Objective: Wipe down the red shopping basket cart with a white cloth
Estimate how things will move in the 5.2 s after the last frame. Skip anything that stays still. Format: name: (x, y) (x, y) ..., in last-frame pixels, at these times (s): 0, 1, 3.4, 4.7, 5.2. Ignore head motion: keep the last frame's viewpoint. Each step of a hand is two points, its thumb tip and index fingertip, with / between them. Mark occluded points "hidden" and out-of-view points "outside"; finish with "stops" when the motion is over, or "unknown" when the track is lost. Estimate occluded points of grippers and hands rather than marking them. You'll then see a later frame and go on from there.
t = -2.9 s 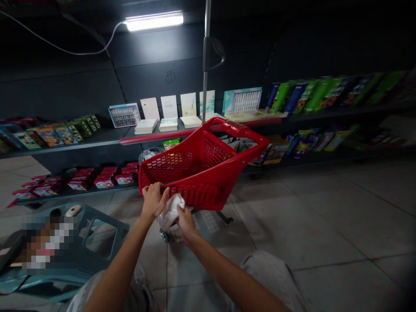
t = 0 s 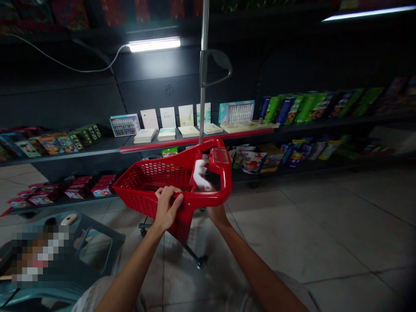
red shopping cart: (174, 186) (176, 186) hidden (154, 193) (157, 196)
white cloth: (202, 175) hidden (170, 202) hidden (198, 156)
left hand: (181, 195)/(181, 196) (155, 194)/(157, 204) unknown

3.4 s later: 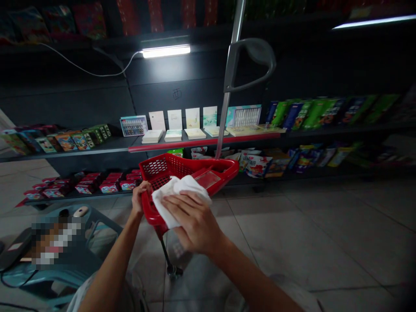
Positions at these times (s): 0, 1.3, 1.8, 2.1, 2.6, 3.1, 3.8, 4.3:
red shopping cart: hidden (165, 187) (166, 190) (161, 191) (160, 191) (169, 185) (171, 189) (176, 190)
white cloth: (179, 196) hidden (205, 155) (194, 165) (179, 194) (157, 199) (184, 194) (229, 180)

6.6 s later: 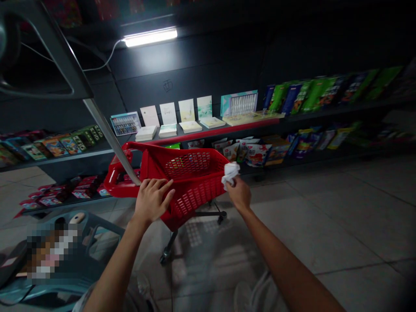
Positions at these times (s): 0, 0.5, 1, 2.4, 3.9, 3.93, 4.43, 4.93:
red shopping cart: (179, 182) (182, 177) (183, 178) (181, 179) (182, 183) (180, 183) (177, 181) (168, 175)
white cloth: (230, 173) (186, 204) (174, 217) (182, 224) (221, 175) (220, 177) (209, 189) (203, 199)
left hand: (174, 192)/(175, 182) (179, 192)/(177, 180) (176, 191)/(177, 181) (177, 192)/(176, 181) (166, 187)/(168, 183) (166, 187)/(168, 183) (153, 183)/(155, 182) (179, 195)/(184, 185)
right hand: (228, 182)/(229, 179) (183, 203)/(184, 204) (180, 219)/(178, 216) (172, 217)/(173, 218) (225, 184)/(223, 173) (223, 185)/(222, 174) (222, 194)/(214, 183) (221, 199)/(212, 188)

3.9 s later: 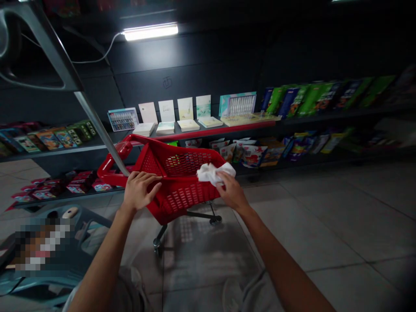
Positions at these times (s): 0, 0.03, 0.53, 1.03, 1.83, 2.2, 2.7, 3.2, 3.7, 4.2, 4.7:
red shopping cart: (176, 180) (174, 180) (172, 178) (163, 172) (159, 179) (160, 180) (161, 180) (161, 180) (161, 181) (160, 183) (167, 193)
white cloth: (214, 173) (214, 176) (203, 187) (196, 197) (209, 219) (220, 178) (215, 208) (214, 210) (200, 229) (231, 186) (210, 187)
left hand: (160, 184)/(163, 179) (160, 183)/(162, 180) (148, 179)/(149, 179) (173, 192)/(178, 183) (190, 202)/(188, 202) (188, 204)/(189, 201) (187, 205)/(188, 202) (189, 204)/(189, 201) (188, 205)/(187, 203) (191, 209)/(186, 209) (173, 215)/(166, 227)
right hand: (218, 182)/(217, 172) (216, 183)/(216, 172) (215, 192)/(207, 182) (213, 197)/(205, 186) (203, 208)/(203, 208) (215, 189)/(214, 186) (214, 205)/(214, 202) (208, 212)/(206, 205) (201, 227)/(195, 219) (235, 195)/(232, 196) (224, 194)/(214, 182)

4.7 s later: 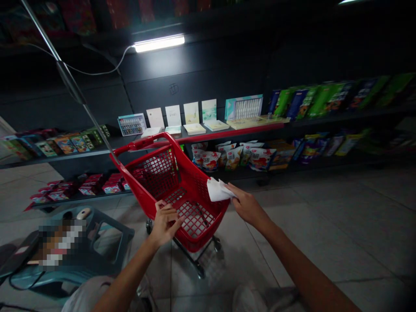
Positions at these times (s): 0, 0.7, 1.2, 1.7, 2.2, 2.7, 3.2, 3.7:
red shopping cart: (177, 195) (185, 208) (184, 205) (184, 204) (185, 203) (188, 207) (191, 202) (191, 200)
white cloth: (218, 190) (206, 184) (206, 184) (185, 162) (173, 172) (172, 170) (186, 176) (196, 160)
left hand: (183, 217)/(176, 228) (161, 206)/(161, 223) (156, 198)/(157, 185) (160, 195)/(158, 181) (161, 198)/(158, 181) (162, 198)/(160, 180) (165, 195)/(163, 180) (167, 195)/(164, 179)
right hand: (233, 197)/(222, 185) (218, 194)/(209, 181) (217, 195)/(210, 181) (198, 173)/(190, 155) (173, 179)/(166, 173) (181, 164)/(177, 157) (187, 183)/(182, 177) (197, 162)/(203, 153)

